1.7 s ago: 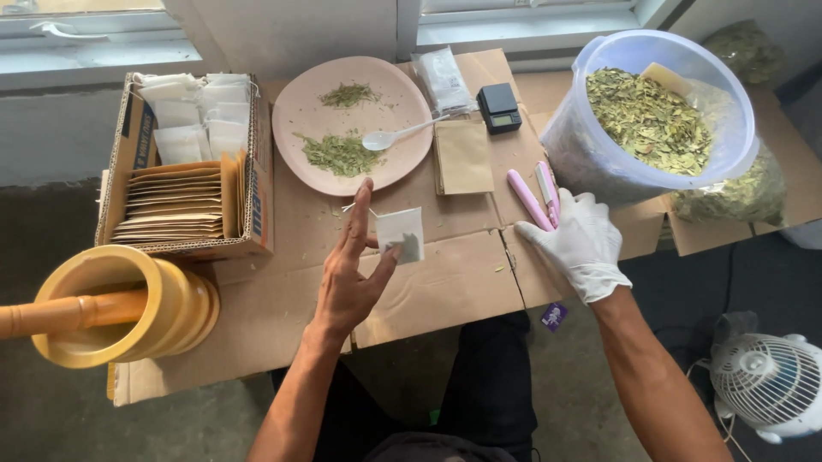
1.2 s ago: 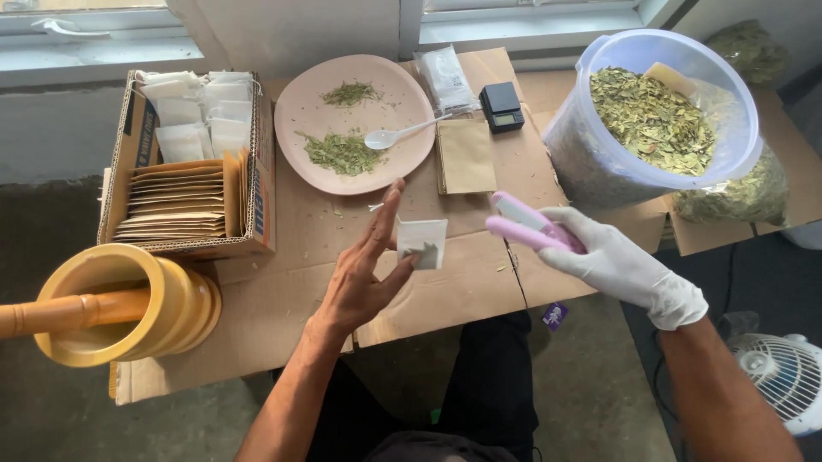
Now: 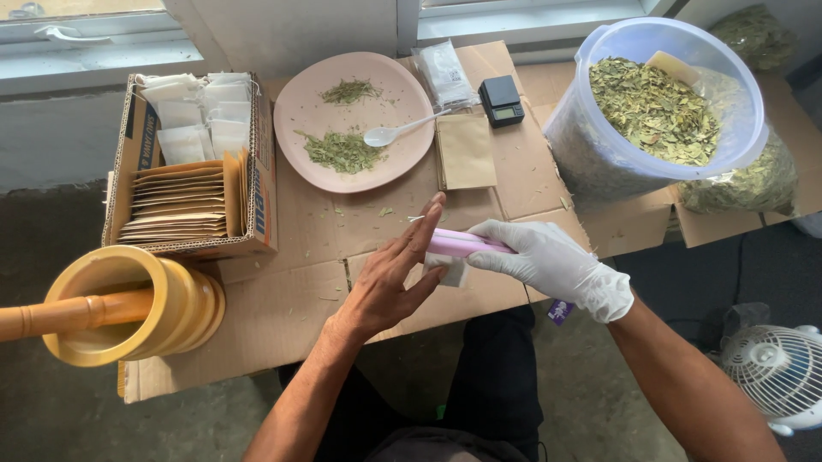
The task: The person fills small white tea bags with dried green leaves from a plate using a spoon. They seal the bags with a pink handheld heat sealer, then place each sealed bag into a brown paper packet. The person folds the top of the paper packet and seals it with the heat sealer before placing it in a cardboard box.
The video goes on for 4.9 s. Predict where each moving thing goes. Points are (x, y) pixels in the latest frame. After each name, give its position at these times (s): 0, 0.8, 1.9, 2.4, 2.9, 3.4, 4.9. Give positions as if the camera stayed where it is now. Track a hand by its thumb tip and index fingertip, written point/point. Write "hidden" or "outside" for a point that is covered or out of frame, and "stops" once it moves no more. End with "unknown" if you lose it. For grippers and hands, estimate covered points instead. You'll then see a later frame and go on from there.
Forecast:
small white tea bag: (446, 267) hidden (434, 257) (415, 258) (398, 262) (398, 261) (394, 255)
pink handheld heat sealer: (475, 246) (460, 246) (451, 245) (432, 246) (410, 250) (410, 250) (406, 242)
left hand: (444, 267)/(445, 204) (441, 263)/(416, 190) (430, 253)/(405, 183) (412, 251)/(387, 187) (391, 256)/(364, 193) (391, 256)/(365, 196) (388, 249)/(352, 187)
right hand: (468, 262)/(467, 242) (458, 259)/(458, 240) (446, 256)/(446, 238) (428, 255)/(428, 240) (416, 260)/(413, 239) (417, 258)/(415, 240) (416, 250)/(412, 232)

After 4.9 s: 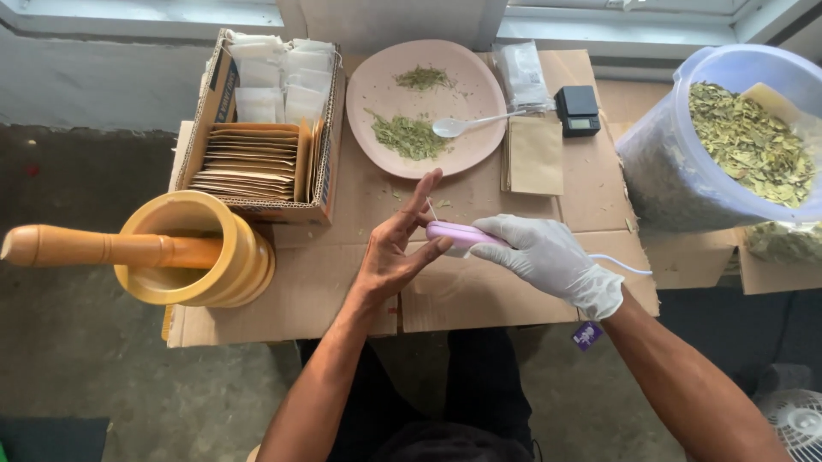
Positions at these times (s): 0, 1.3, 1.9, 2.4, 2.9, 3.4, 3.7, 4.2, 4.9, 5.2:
small white tea bag: (457, 249) (461, 227) (456, 223) (459, 230) (460, 232) (457, 235) (459, 229) (462, 226) (456, 235) (454, 225)
pink handheld heat sealer: (473, 237) (481, 220) (480, 216) (481, 221) (483, 224) (482, 222) (482, 220) (482, 217) (477, 222) (507, 213)
left hand: (452, 242)/(428, 173) (454, 235)/(435, 153) (452, 236)/(431, 152) (451, 235)/(432, 158) (449, 234)/(433, 157) (445, 229)/(431, 154) (446, 233)/(429, 160) (454, 228)/(438, 154) (444, 231)/(429, 163) (440, 228)/(419, 154)
right hand: (475, 248)/(471, 230) (477, 232)/(475, 211) (477, 225)/(472, 207) (476, 228)/(474, 211) (480, 232)/(475, 215) (480, 229)/(475, 214) (478, 228)/(474, 212) (478, 226)/(473, 212) (470, 229)/(467, 216) (498, 228)/(500, 202)

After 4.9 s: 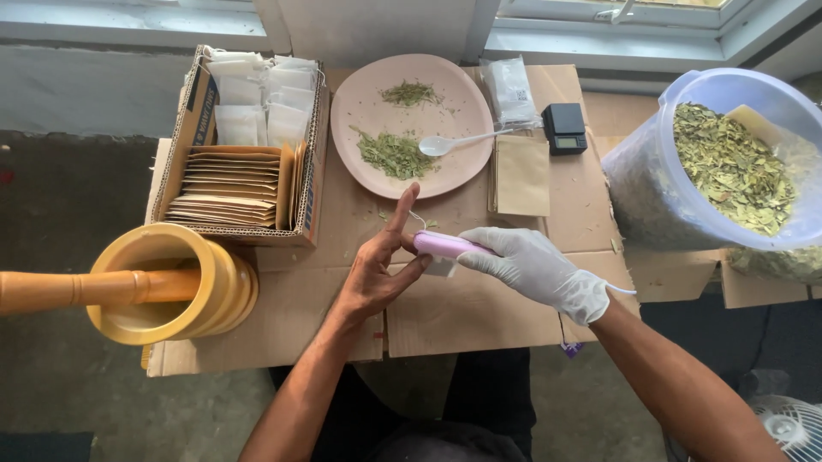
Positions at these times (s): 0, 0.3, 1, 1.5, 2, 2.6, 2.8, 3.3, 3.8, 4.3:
small white tea bag: (439, 264) (437, 255) (421, 247) (419, 248) (418, 248) (416, 248) (416, 248) (417, 250) (417, 246) (436, 202)
pink handheld heat sealer: (461, 249) (516, 254) (617, 240) (605, 234) (608, 244) (606, 241) stops
brown paper packet: (523, 176) (523, 176) (523, 176) (523, 176) (523, 176) (523, 176) (523, 176) (520, 180) (521, 163) (411, 213)
left hand: (428, 258)/(412, 192) (424, 257)/(401, 184) (406, 251)/(379, 185) (406, 251)/(377, 186) (406, 251)/(376, 185) (403, 251)/(374, 185) (404, 251)/(375, 186) (403, 252)/(378, 186) (403, 251)/(375, 186) (417, 204)/(401, 126)
right hand: (454, 257)/(452, 241) (482, 257)/(485, 227) (575, 243)/(609, 222) (565, 236)/(600, 215) (570, 224)/(611, 199) (523, 221)/(522, 198) (523, 215)/(523, 200) (517, 220)/(515, 211) (542, 184)/(535, 176) (422, 169)/(416, 143)

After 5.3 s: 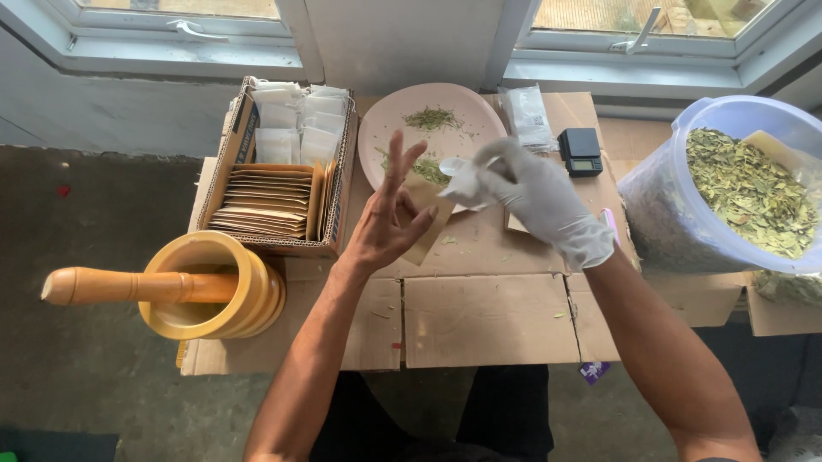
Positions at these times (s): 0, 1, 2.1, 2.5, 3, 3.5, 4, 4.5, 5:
small white tea bag: (466, 187) (477, 229) (482, 237) (479, 245) (482, 248) (480, 236) (477, 223) (474, 207) (452, 194)
brown paper packet: (424, 218) (452, 213) (449, 225) (452, 235) (450, 232) (452, 234) (443, 235) (435, 232) (437, 227)
left hand: (430, 210)/(396, 130) (470, 243)/(444, 162) (454, 252)/(464, 182) (470, 266)/(463, 178) (454, 256)/(456, 177) (454, 252)/(461, 181) (452, 254)/(449, 194) (450, 252)/(425, 202) (464, 248)/(424, 197)
right hand: (476, 179)/(477, 162) (452, 213)/(457, 210) (453, 218)/(455, 201) (453, 230)/(448, 213) (473, 240)/(466, 231) (475, 235)/(480, 233) (453, 230)/(454, 217) (479, 204)/(473, 187) (457, 194)/(456, 179)

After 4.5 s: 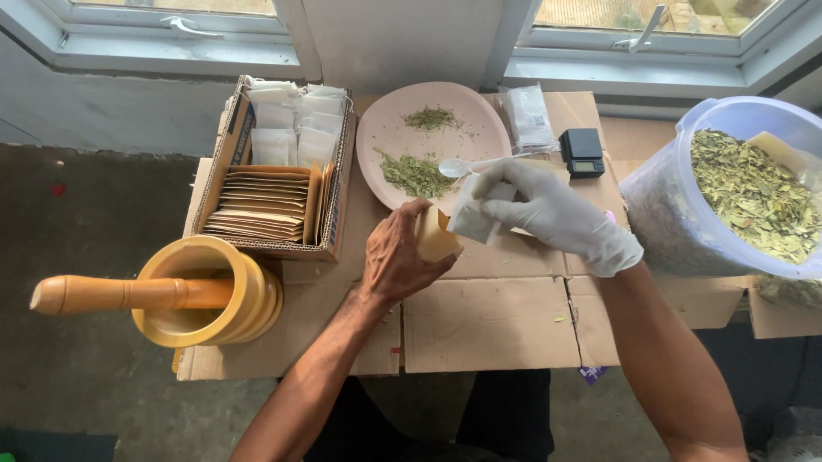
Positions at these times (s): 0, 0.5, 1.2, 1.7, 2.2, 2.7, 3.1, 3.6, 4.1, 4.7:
small white tea bag: (475, 212) (453, 199) (453, 201) (446, 210) hidden hidden hidden hidden hidden hidden
brown paper packet: (435, 236) (437, 231) (433, 223) (431, 225) (424, 223) (421, 221) (421, 227) (416, 225) (416, 221) (437, 239)
left hand: (450, 256)/(425, 205) (465, 252)/(424, 200) (458, 241)/(420, 193) (459, 241)/(419, 198) (450, 240)/(420, 208) (444, 232)/(417, 209) (440, 234)/(416, 215) (435, 229)/(406, 211) (455, 233)/(401, 196) (425, 215)/(426, 212)
right hand: (481, 209)/(474, 191) (457, 199)/(456, 183) (446, 212)/(446, 193) (443, 226)/(434, 208) (409, 255)/(409, 234) (413, 244)/(419, 237) (415, 261)/(417, 250) (422, 251)/(417, 229) (432, 227)/(432, 216) (447, 222)/(450, 218)

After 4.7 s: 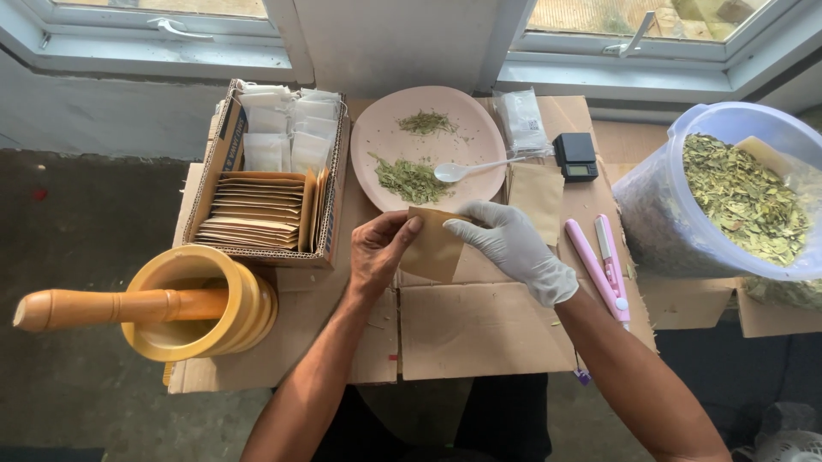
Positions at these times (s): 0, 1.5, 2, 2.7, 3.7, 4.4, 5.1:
brown paper packet: (433, 244) (430, 236) (434, 237) (447, 240) (438, 240) (443, 254) (445, 265)
left hand: (421, 221)/(422, 218) (448, 253)/(390, 195) (439, 260)/(413, 200) (447, 262)/(439, 214) (454, 253)/(440, 205) (434, 236)/(434, 225) (435, 233)/(436, 234)
right hand: (443, 227)/(445, 222) (453, 243)/(439, 213) (448, 252)/(443, 220) (432, 267)/(440, 252) (425, 270)/(432, 251) (457, 234)/(454, 227) (451, 239)/(453, 234)

